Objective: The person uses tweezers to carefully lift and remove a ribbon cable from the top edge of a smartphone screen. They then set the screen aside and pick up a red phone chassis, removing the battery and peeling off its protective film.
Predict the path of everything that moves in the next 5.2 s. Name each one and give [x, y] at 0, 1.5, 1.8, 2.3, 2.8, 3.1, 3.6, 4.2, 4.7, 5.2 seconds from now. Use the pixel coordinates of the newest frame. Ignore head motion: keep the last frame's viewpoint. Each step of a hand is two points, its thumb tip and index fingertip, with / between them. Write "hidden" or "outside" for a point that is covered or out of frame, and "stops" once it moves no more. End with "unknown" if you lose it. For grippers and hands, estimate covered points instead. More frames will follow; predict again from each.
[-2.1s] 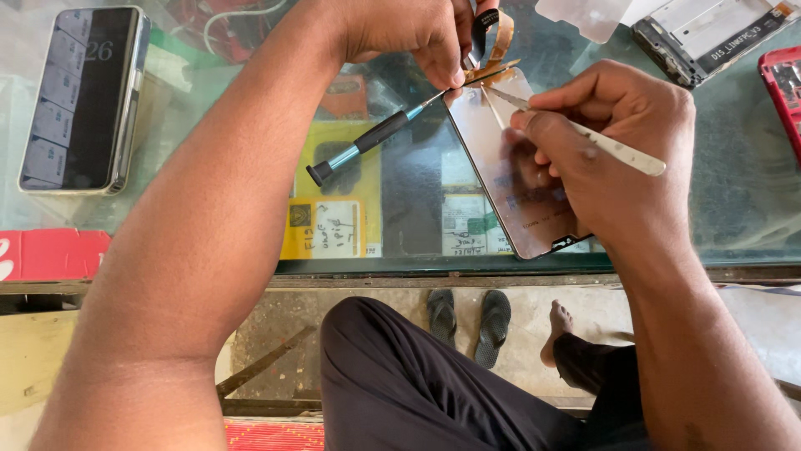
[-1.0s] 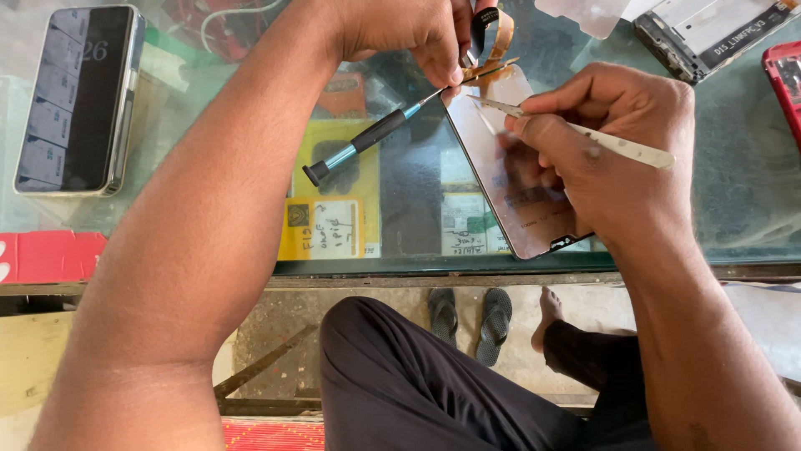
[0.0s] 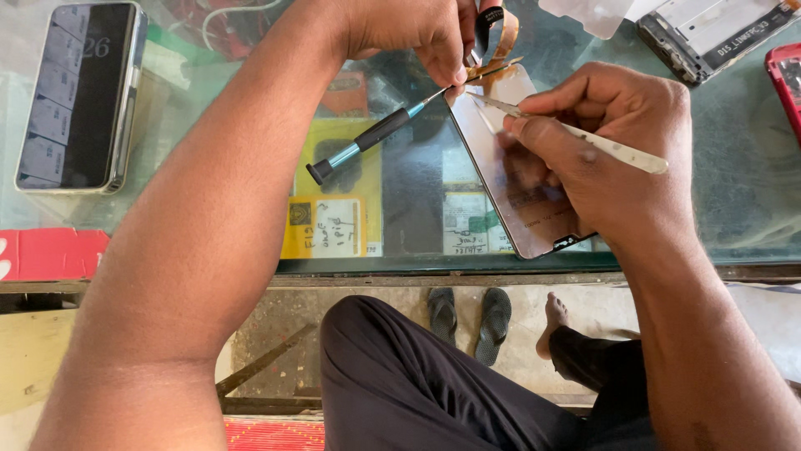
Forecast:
left hand: [463, 75]/[487, 38] [460, 84]/[465, 70] [459, 84]/[466, 73] [462, 80]/[469, 56] stops
right hand: [518, 112]/[523, 116] [532, 122]/[531, 126] [511, 123]/[516, 124] [526, 122]/[522, 120] [522, 118]/[528, 124] [536, 113]/[537, 115] [538, 112]/[532, 115] [533, 115]/[530, 117] [537, 112]/[537, 112] [541, 101]/[544, 101]

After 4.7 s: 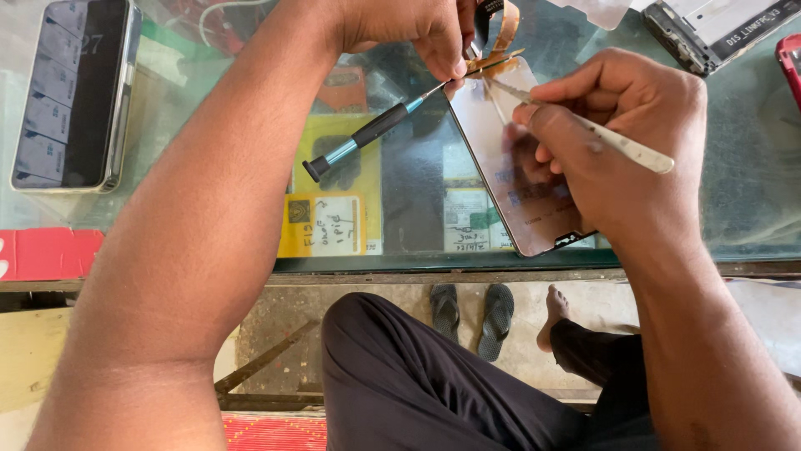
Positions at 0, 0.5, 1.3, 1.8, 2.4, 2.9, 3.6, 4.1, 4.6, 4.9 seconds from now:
metal tweezers: [583, 123] [588, 120] [597, 118] [574, 130] [563, 131] [567, 135] [574, 126] [565, 131] [561, 134] [555, 143]
right hand: [538, 106]/[538, 106] [542, 96]/[546, 95] [567, 95]/[561, 88] [533, 112]/[531, 111] [521, 111]/[523, 110] [520, 111]/[525, 109] [535, 108]/[536, 111] [527, 110]/[531, 110] [529, 115]/[527, 112] [521, 123]/[517, 117]

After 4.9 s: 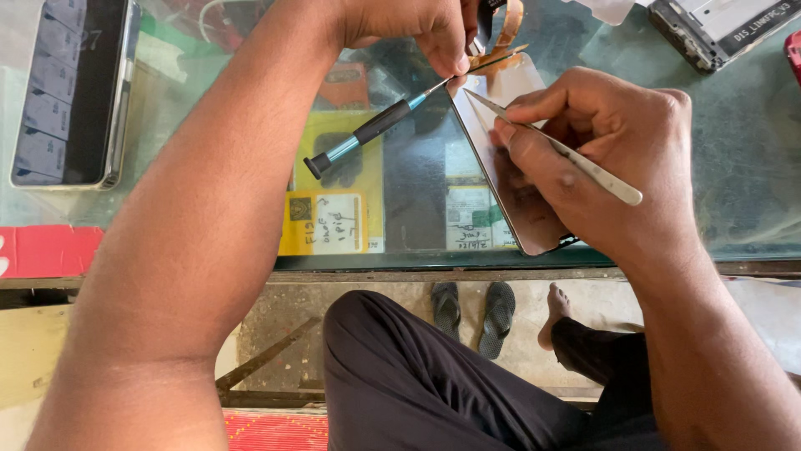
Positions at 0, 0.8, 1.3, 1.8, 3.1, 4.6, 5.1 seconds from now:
metal tweezers: [553, 143] [579, 128] [579, 127] [573, 132] [545, 168] [565, 136] [558, 129]
right hand: [520, 122]/[516, 116] [543, 105]/[539, 104] [535, 106]/[537, 108] [528, 116]/[527, 115] [504, 190]/[497, 170] [537, 122]/[543, 109] [560, 120]/[549, 105]

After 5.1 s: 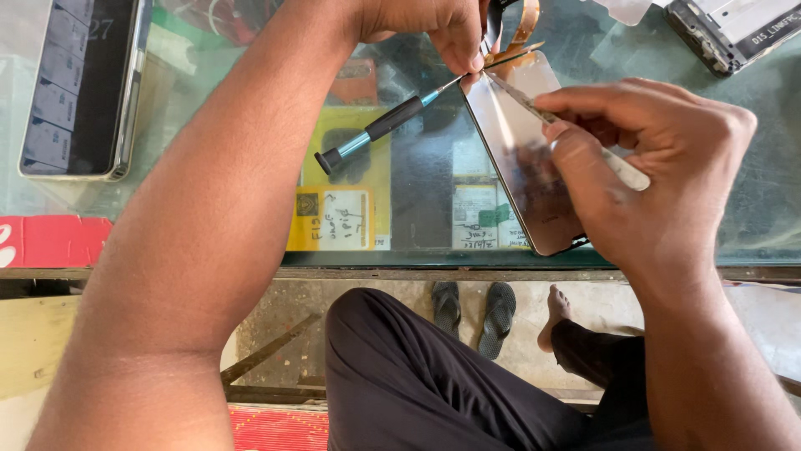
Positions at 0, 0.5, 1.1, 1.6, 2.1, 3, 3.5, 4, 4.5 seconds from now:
metal tweezers: [567, 129] [558, 144] [550, 148] [537, 152] [538, 154] [544, 147] [550, 137] [549, 137] [541, 140]
left hand: [486, 60]/[490, 59] [484, 61]/[487, 61] [473, 65]/[481, 58] [479, 62]/[484, 54] [482, 66]/[486, 65] [477, 67]/[479, 60] [484, 65]/[489, 63] [476, 71]/[482, 65] [474, 68]/[476, 70]
right hand: [570, 119]/[559, 104] [575, 168]/[571, 150] [562, 163]/[566, 141] [548, 163]/[543, 147] [541, 161]/[539, 143] [565, 161]/[558, 143] [564, 158]/[558, 125] [568, 151]/[559, 122] [550, 154]/[542, 124]

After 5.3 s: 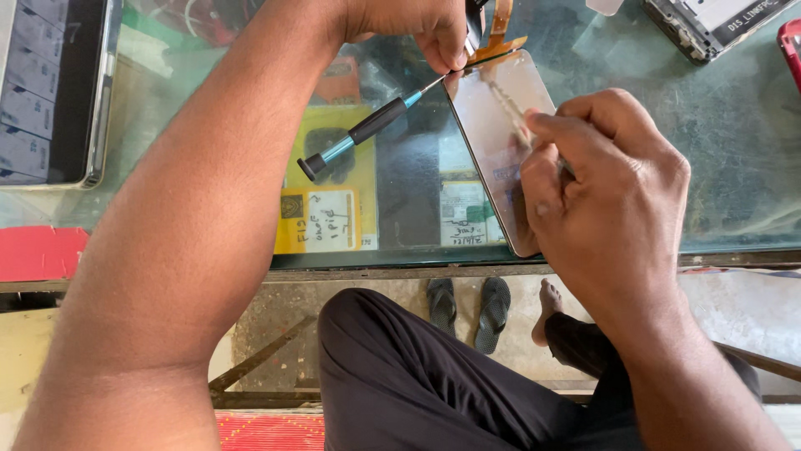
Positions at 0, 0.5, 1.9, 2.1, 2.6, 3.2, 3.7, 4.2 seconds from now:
right hand: [548, 148]/[536, 113] [544, 154]/[531, 124] [537, 150]/[527, 122] [546, 147]/[533, 119] [540, 151]/[524, 127] [531, 154]/[520, 134] [557, 150]/[544, 119] [557, 146]/[546, 120]

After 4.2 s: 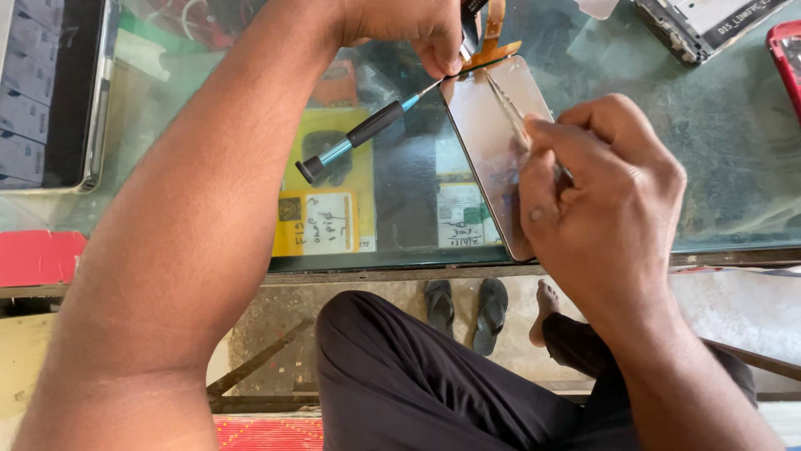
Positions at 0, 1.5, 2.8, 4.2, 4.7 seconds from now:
metal tweezers: [526, 130] [528, 138] [509, 150] [543, 132] [525, 137]
left hand: [459, 61]/[470, 53] [459, 66]/[465, 61] [461, 64]/[467, 56] [451, 18]/[451, 19] [454, 79]/[452, 54]
right hand: [548, 147]/[537, 122] [553, 143]/[528, 123] [525, 159]/[505, 135] [570, 147]/[554, 118] [558, 149]/[532, 121]

